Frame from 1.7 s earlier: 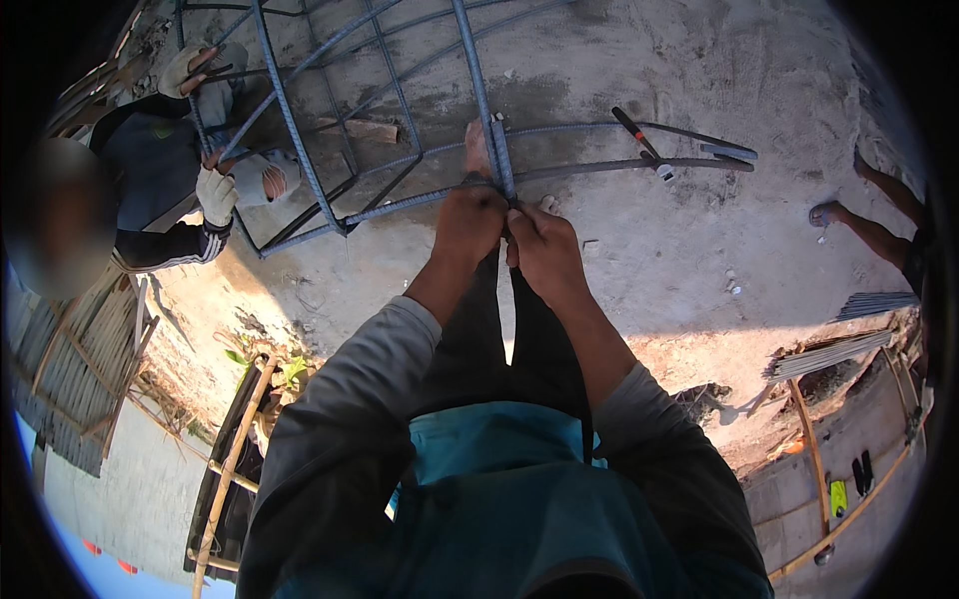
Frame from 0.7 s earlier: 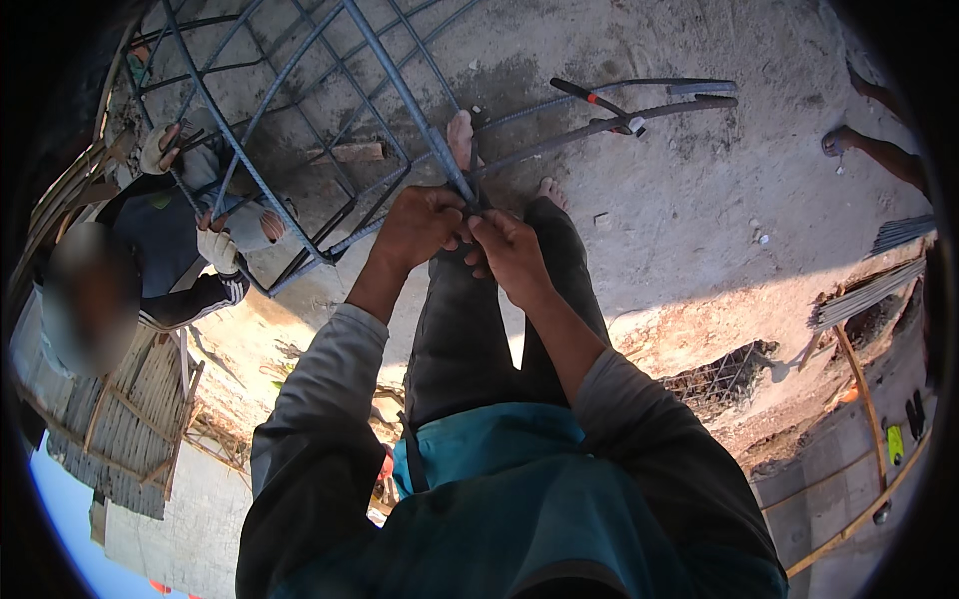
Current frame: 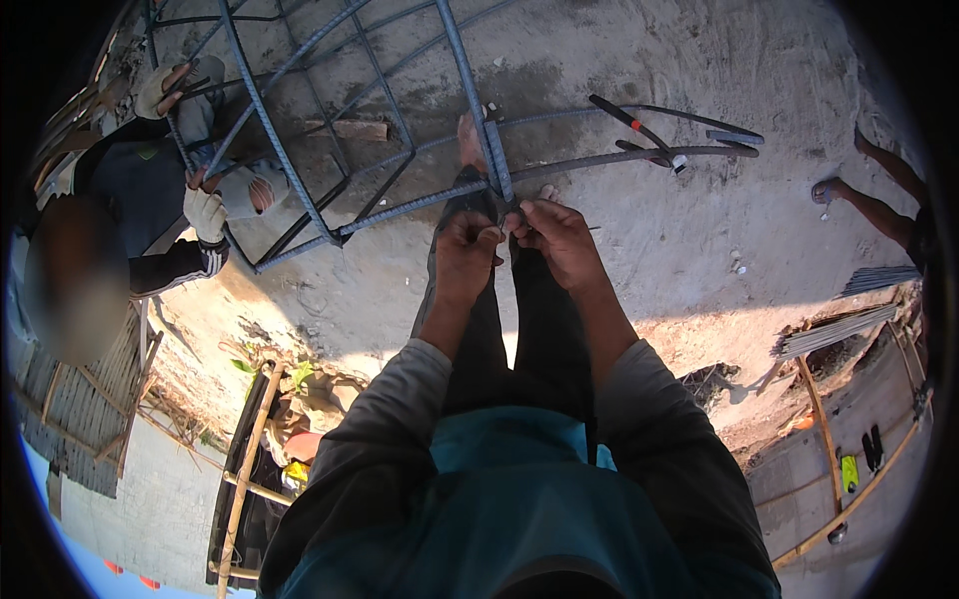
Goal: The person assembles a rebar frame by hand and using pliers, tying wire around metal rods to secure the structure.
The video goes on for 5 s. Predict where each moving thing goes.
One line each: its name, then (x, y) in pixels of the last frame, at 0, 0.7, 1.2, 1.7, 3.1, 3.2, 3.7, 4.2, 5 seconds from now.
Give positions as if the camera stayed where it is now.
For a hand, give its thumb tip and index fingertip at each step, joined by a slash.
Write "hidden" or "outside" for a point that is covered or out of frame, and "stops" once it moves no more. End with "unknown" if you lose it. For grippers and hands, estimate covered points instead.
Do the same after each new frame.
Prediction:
short tie wire: (509, 228) (491, 206) (473, 200) (477, 196) (493, 190) (492, 192) (476, 205) (503, 211) (492, 198)
rebar cage frame: (352, 97) (369, 54) (388, 20) outside (397, 8) (394, 8) (398, 8) (400, 13) outside
left hand: (493, 228)/(493, 227) (476, 165)/(481, 166) (469, 159)/(457, 161) (475, 159)/(464, 155) (482, 151)/(472, 159) (481, 152)/(471, 160) (490, 155)/(475, 167) (493, 158)/(476, 171) (478, 158)/(467, 171)
right hand: (529, 201)/(513, 216) (491, 207)/(481, 219) (474, 200)/(468, 223) (473, 209)/(484, 217) (555, 170)/(513, 181) (524, 186)/(491, 212) (484, 220)/(494, 226) (539, 203)/(491, 232) (526, 209)/(536, 209)

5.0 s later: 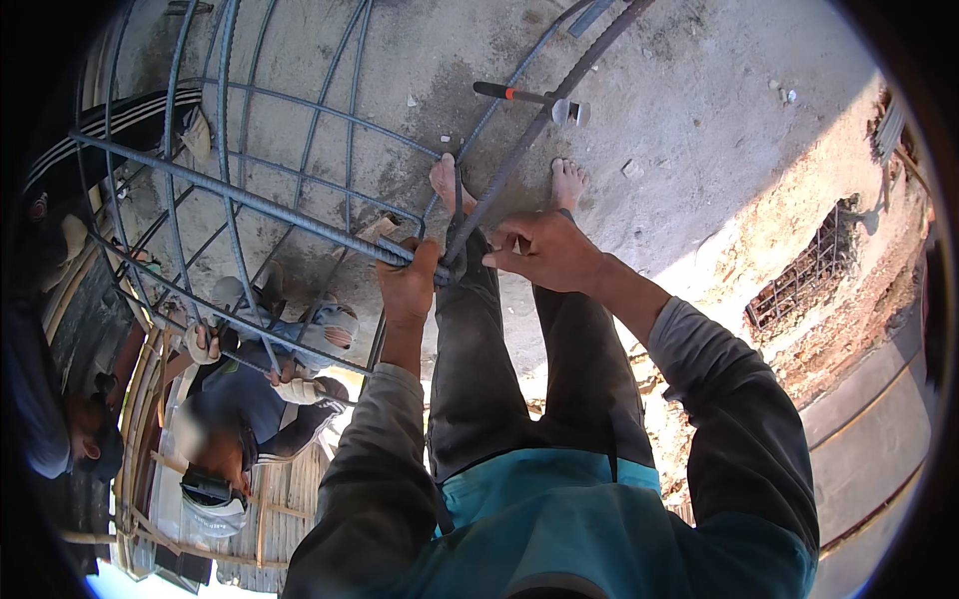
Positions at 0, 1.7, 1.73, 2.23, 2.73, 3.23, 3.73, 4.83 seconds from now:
pliers with black and orange handles: (527, 99) (499, 336) (500, 336) (514, 306) (492, 273) (489, 277) (480, 264) (518, 285)
short tie wire: (468, 267) (451, 276) (450, 276) (461, 263) (448, 271) (442, 279) (443, 290) (458, 268)
rebar cage frame: (270, 172) (270, 191) (268, 194) (264, 194) (276, 192) (287, 201) (293, 204) (313, 242)
left hand: (432, 241)/(431, 261) (428, 221)/(430, 238) (429, 221)/(430, 238) (440, 228)/(440, 245) (424, 230)/(427, 248) (416, 235)/(421, 251) (420, 237)/(425, 248) (515, 266)/(518, 272)
right hand: (503, 254)/(517, 241) (518, 372)/(477, 343) (521, 369)/(481, 341) (539, 331)/(527, 316) (508, 276)/(499, 266) (495, 283)/(491, 256) (490, 266)/(473, 244) (543, 313)/(530, 285)

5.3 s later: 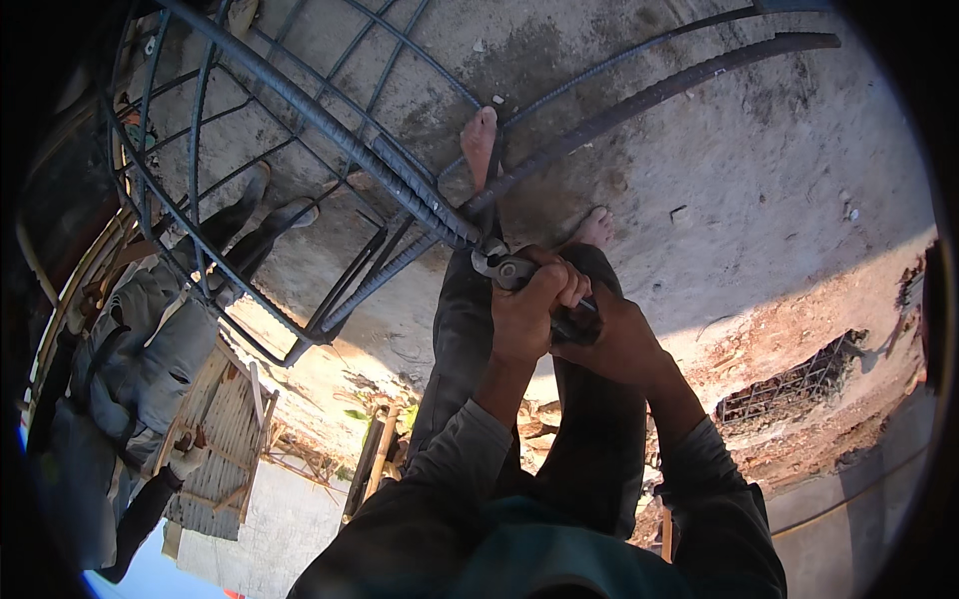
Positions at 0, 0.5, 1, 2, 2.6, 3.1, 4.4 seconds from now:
pliers with black and orange handles: (532, 285) (520, 269) (516, 326) (538, 320) (528, 301) (522, 279) (525, 365)
short tie wire: (478, 244) (487, 241) (496, 237) (514, 238) (522, 236) (509, 240) (510, 228)
left hand: (554, 261)/(555, 273) (549, 236)/(540, 240) (552, 299)/(551, 312) (618, 292)/(583, 277) (601, 280)/(572, 282) (560, 265)/(553, 281) (566, 300)/(581, 308)
right hand: (558, 341)/(570, 301) (525, 301)/(528, 275) (554, 394)/(542, 368) (626, 388)/(603, 344) (582, 396)/(577, 351) (533, 353)/(535, 302) (584, 417)/(602, 366)

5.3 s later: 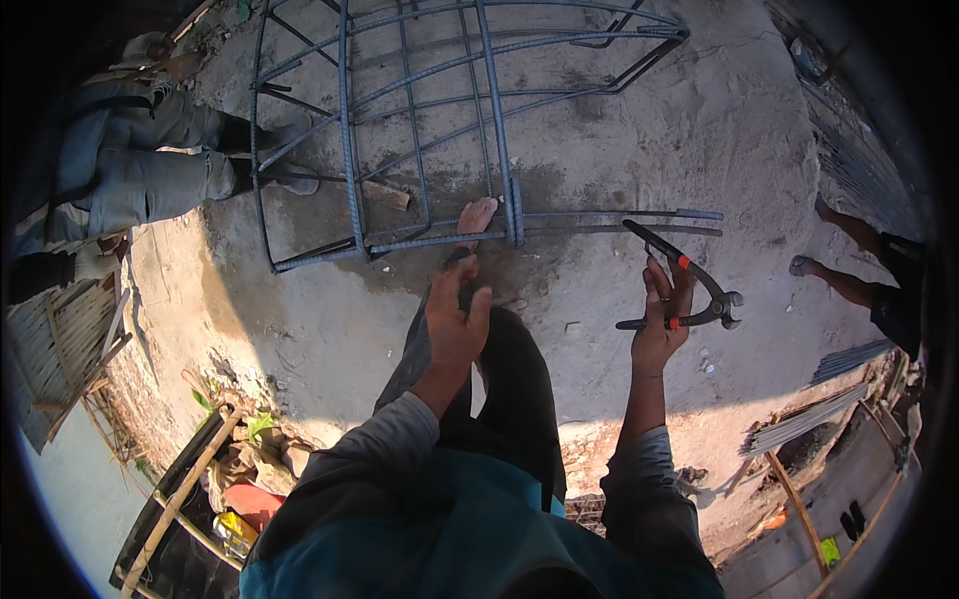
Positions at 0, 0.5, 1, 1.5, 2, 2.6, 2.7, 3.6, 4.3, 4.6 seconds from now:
pliers with black and orange handles: (685, 288) (630, 241) (628, 216) stops
long thin tie wire: hidden hidden hidden hidden (741, 46) (741, 46) (741, 44) hidden (559, 542) (628, 558)
rebar cage frame: (435, 120) (435, 120) (458, 78) (469, 75) (461, 76) stops
left hand: (480, 291)/(468, 259) (376, 278)/(352, 249) (363, 277)/(355, 255) (361, 285)/(356, 259) (335, 332)/(305, 331) (584, 488)/(571, 493) (586, 483)/(573, 488) (843, 264)/(833, 217) (248, 450)/(249, 461) (266, 480)/(263, 466)
right hand: (655, 290)/(676, 261) (613, 254)/(618, 253) (608, 251)/(619, 238) (638, 388)/(646, 376) (765, 307)/(762, 310) (741, 65)/(735, 54) (742, 63)/(735, 52) (895, 186)/(899, 160) (754, 449)/(756, 446) (785, 418)/(783, 408)

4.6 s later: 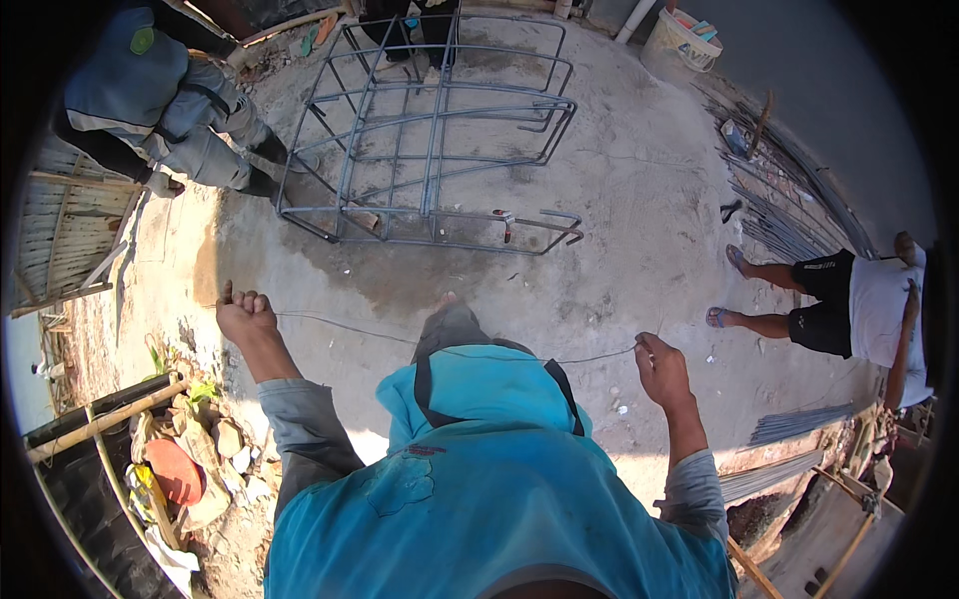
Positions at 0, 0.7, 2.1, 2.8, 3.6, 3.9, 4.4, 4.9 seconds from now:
long thin tie wire: (442, 350) (467, 474) (291, 292) (307, 328) (317, 348) (338, 328) (360, 225) (286, 257)
rebar cage frame: (427, 138) (427, 138) (427, 138) (431, 154) (431, 166) (432, 163) (426, 142) (426, 142)
left hand: (225, 291)/(231, 278) (405, 195)/(452, 174) (202, 232)/(209, 227) (244, 429)/(249, 425) (274, 327)/(283, 326) (277, 292)/(281, 288) (325, 238)/(328, 235) (278, 230)/(290, 226)
right hand: (640, 347)/(638, 341) (493, 298)/(497, 266) (345, 330)/(343, 293) (505, 128)/(509, 115) (504, 178)/(507, 172) (507, 170)/(509, 157) (400, 241)/(395, 235) (346, 279)/(345, 284)

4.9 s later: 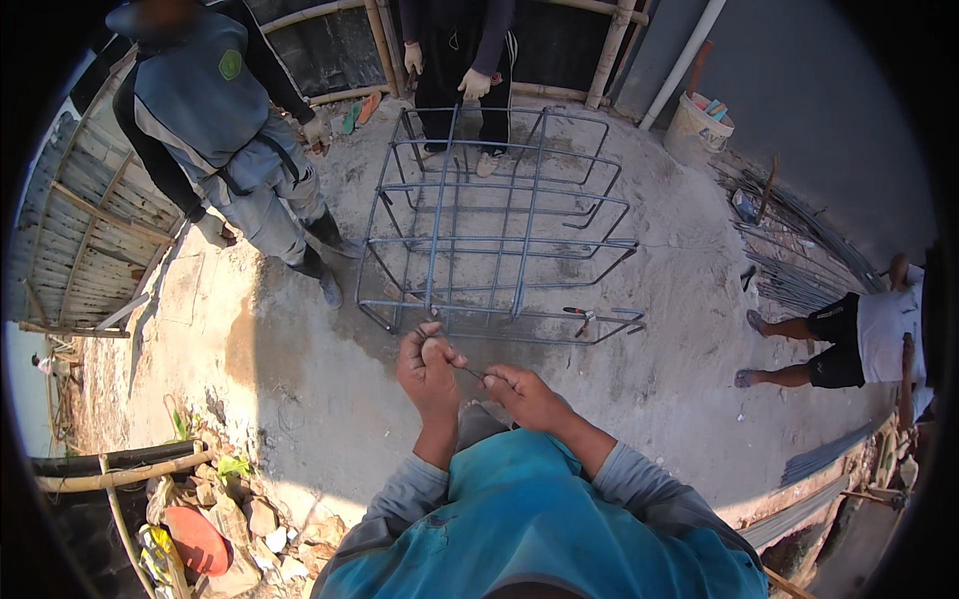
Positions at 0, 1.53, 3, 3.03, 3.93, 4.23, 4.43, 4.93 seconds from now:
long thin tie wire: (470, 371) (370, 301) (486, 418) (488, 418) (551, 324) (544, 339) stops
left hand: (426, 337)/(439, 334) (249, 252)/(254, 238) (388, 305)/(395, 299) (401, 304)/(408, 300) (530, 228)/(536, 201) (511, 229)/(509, 200) (500, 230)/(500, 199) (515, 232)/(517, 206)
right hand: (490, 386)/(482, 390) (438, 360)/(435, 344) (546, 483)/(543, 481) (552, 477)/(549, 471) (524, 298)/(527, 288) (511, 306)/(515, 297) stops

